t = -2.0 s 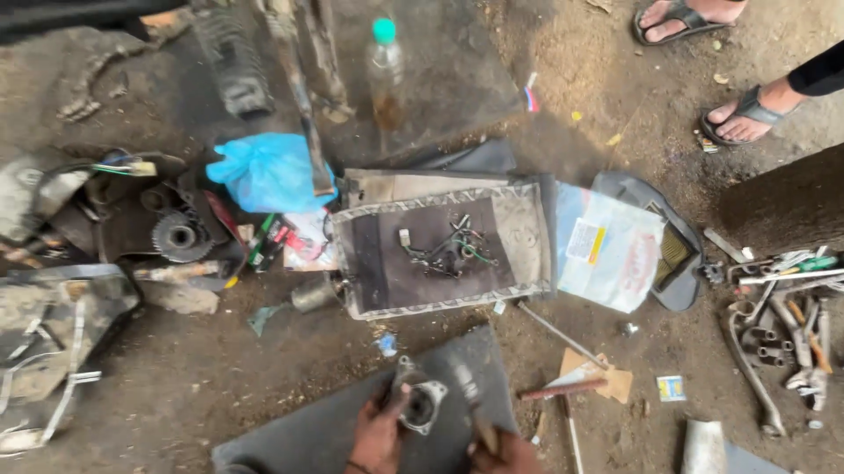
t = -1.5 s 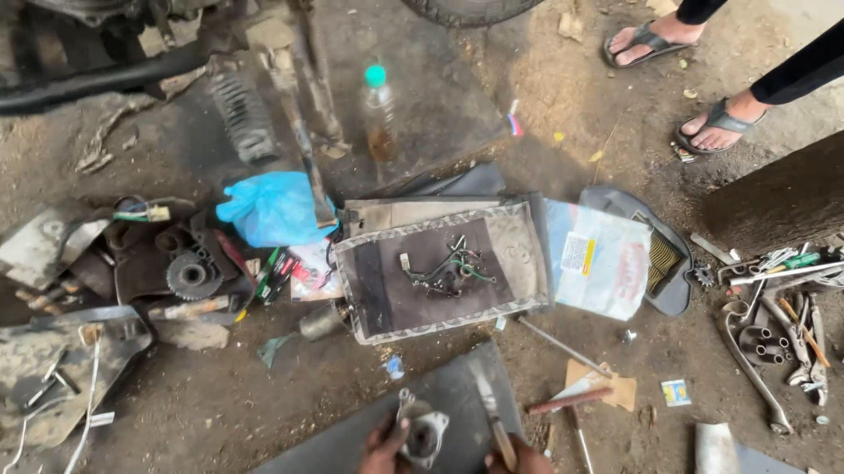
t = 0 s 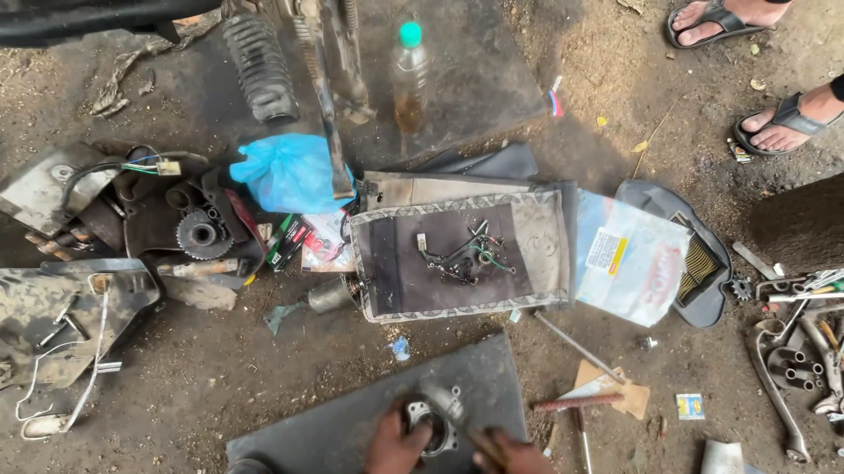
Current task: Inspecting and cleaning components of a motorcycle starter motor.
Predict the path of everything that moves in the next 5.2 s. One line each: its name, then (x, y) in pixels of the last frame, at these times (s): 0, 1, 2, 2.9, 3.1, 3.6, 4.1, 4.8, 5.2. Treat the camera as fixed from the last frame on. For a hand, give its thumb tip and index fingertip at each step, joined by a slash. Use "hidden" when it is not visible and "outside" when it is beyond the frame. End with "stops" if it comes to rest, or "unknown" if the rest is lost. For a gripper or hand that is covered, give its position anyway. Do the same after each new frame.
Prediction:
silver starter motor end housing: (430, 421) (431, 433) (405, 415) (409, 421) (417, 421) (424, 397) (420, 391) (424, 398) (416, 408)
yellow-handled pliers: (475, 435) (468, 429) (508, 414) (505, 426) (507, 426) (480, 413) (471, 404) (509, 394) (497, 398)
left hand: (428, 421)/(422, 399) (428, 438)/(428, 409) (385, 411)/(402, 406) (397, 418)/(400, 414) (412, 415)/(404, 411) (429, 403)/(400, 393) (420, 401)/(401, 395) (426, 400)/(410, 394) (419, 409)/(402, 395)
right hand: (485, 448)/(489, 425) (483, 460)/(494, 441) (510, 457)/(515, 431) outside/(539, 427) outside/(542, 426) (487, 472)/(490, 427) (481, 460)/(488, 411) (506, 452)/(519, 409) (493, 446)/(512, 413)

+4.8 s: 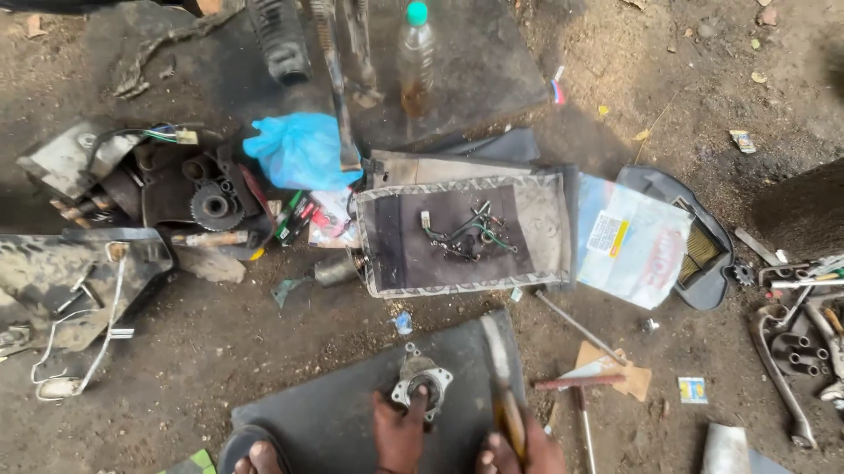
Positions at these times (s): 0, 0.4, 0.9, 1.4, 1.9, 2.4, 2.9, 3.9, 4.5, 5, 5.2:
silver starter motor end housing: (421, 383) (413, 393) (407, 395) (413, 406) (420, 399) (428, 399) (453, 385) (451, 382) (452, 392) (452, 386) (446, 393)
yellow-handled pliers: (504, 382) (493, 387) (503, 375) (467, 386) (433, 373) (451, 384) (493, 353) (487, 405) (504, 398) (513, 381) (484, 392)
left hand: (422, 385)/(407, 379) (415, 394)/(399, 381) (409, 399)/(392, 393) (415, 412)/(417, 409) (418, 409)/(387, 375) (408, 401)/(413, 382) (441, 388)/(432, 373) (439, 380)/(429, 371) (439, 350)/(425, 367) (430, 351)/(427, 368) (421, 357)/(423, 381)
right hand: (498, 437)/(512, 397) (486, 433)/(507, 402) (494, 420)/(499, 397) (464, 437)/(487, 396) (439, 422)/(446, 381) (445, 431)/(456, 380) (471, 397)/(490, 368) (479, 455)/(499, 408) (497, 449)/(520, 390) (505, 431)/(517, 373) (496, 444)/(489, 389)

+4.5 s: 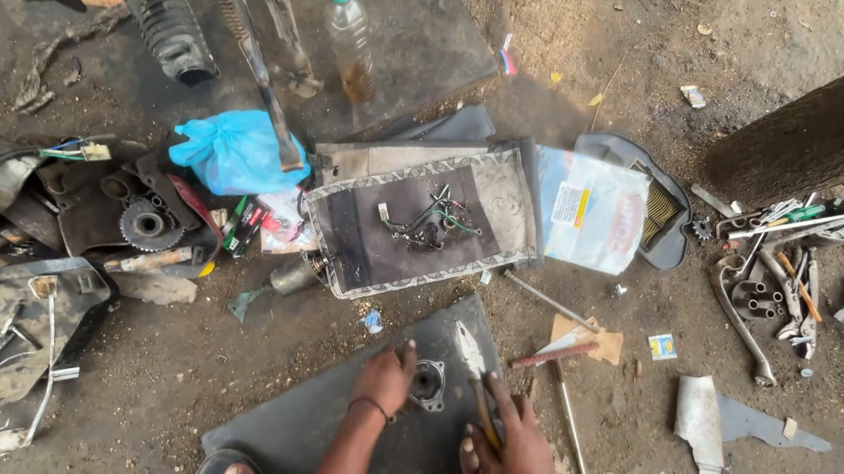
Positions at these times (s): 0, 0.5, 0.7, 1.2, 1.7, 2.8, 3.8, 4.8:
silver starter motor end housing: (426, 383) (425, 378) (421, 384) (413, 389) (417, 381) (405, 387) (405, 399) (395, 392)
yellow-handled pliers: (479, 383) (486, 366) (458, 379) (471, 391) (467, 390) (456, 412) (493, 392) (453, 411)
left hand: (409, 343)/(397, 361) (399, 345)/(399, 361) (392, 351)/(397, 375) (384, 362)/(381, 373) (426, 384)/(408, 365) (406, 387)/(407, 383) (402, 414)/(399, 383) (398, 391)/(397, 380)
right hand: (475, 435)/(494, 373) (481, 416)/(489, 357) (474, 430)/(463, 376) (477, 437)/(484, 380) (483, 435)/(478, 389) (465, 442)/(471, 423) (491, 424)/(503, 402) (464, 455)/(471, 413)

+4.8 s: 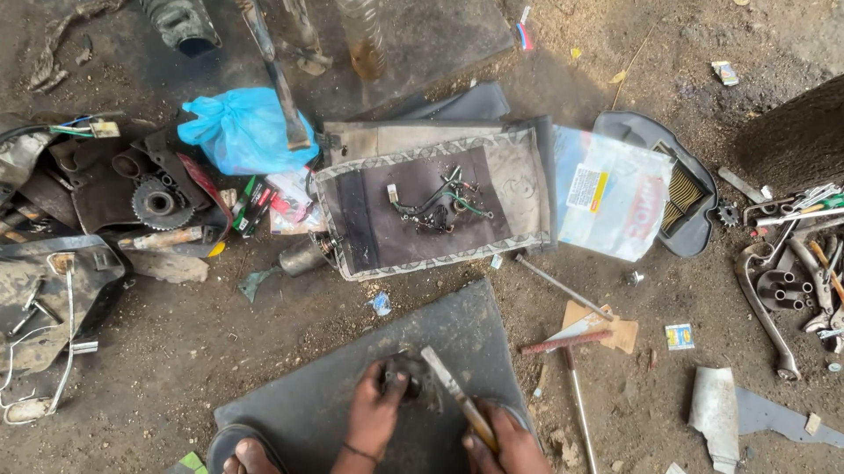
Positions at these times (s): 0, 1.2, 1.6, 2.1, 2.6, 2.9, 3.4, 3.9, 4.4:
silver starter motor end housing: (402, 377) (410, 375) (406, 371) (409, 389) (398, 386) (413, 382) (405, 385) (399, 399) (403, 389)
yellow-handled pliers: (460, 396) (461, 373) (447, 380) (496, 372) (502, 409) (522, 398) (521, 403) (438, 407) (469, 411)
left hand: (406, 376)/(405, 365) (402, 355)/(403, 355) (406, 354)/(404, 361) (403, 373)/(402, 370) (400, 402)/(389, 379) (403, 405)/(393, 371) (409, 401)/(392, 369) (385, 380)/(384, 378) (388, 382)/(381, 376)
right hand: (470, 440)/(479, 399) (463, 417)/(477, 373) (458, 421)/(470, 391) (497, 405)/(507, 382) (522, 424)/(523, 407) (518, 436)/(529, 406) (519, 440)/(527, 408) (459, 444)/(464, 411) (474, 426)/(486, 402)

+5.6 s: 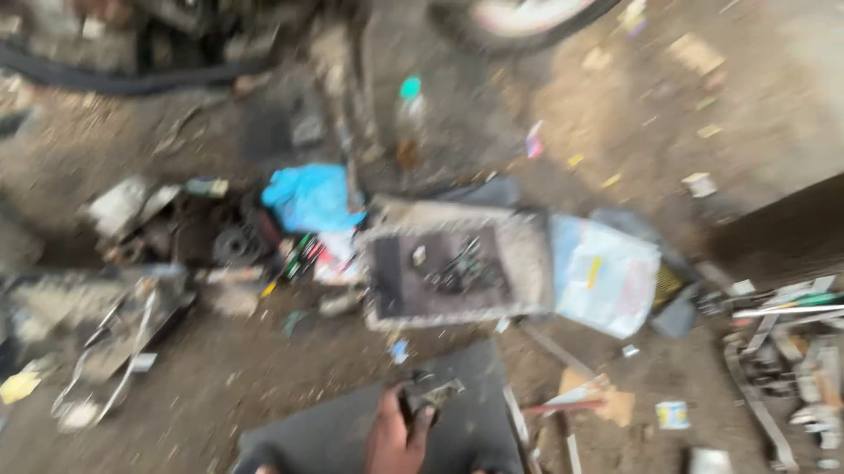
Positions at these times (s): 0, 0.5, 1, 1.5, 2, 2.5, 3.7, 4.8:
silver starter motor end housing: (430, 395) (496, 411) (533, 458) outside outside outside (481, 444) outside
left hand: (423, 405)/(407, 383) (459, 413)/(444, 375) (457, 414)/(458, 381) outside outside/(499, 421) outside/(461, 440) (460, 468)/(445, 359) outside/(408, 466)

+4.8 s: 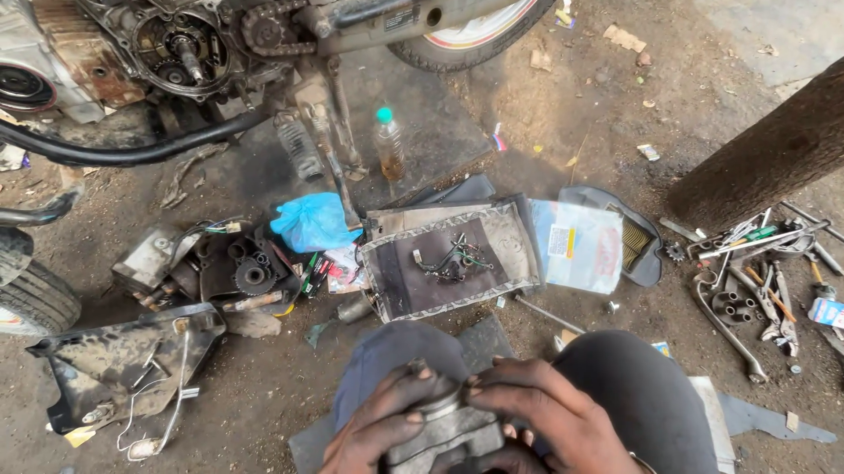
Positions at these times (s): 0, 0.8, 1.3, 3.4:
silver starter motor end housing: (442, 429) (463, 430) (457, 420) (496, 437)
left hand: (436, 452)/(418, 417) (439, 434)/(428, 404) (428, 428)/(424, 399) (455, 423)/(457, 400)
right hand: (486, 457)/(481, 399) (492, 440)/(485, 393) (501, 434)/(485, 392) (522, 461)/(501, 398)

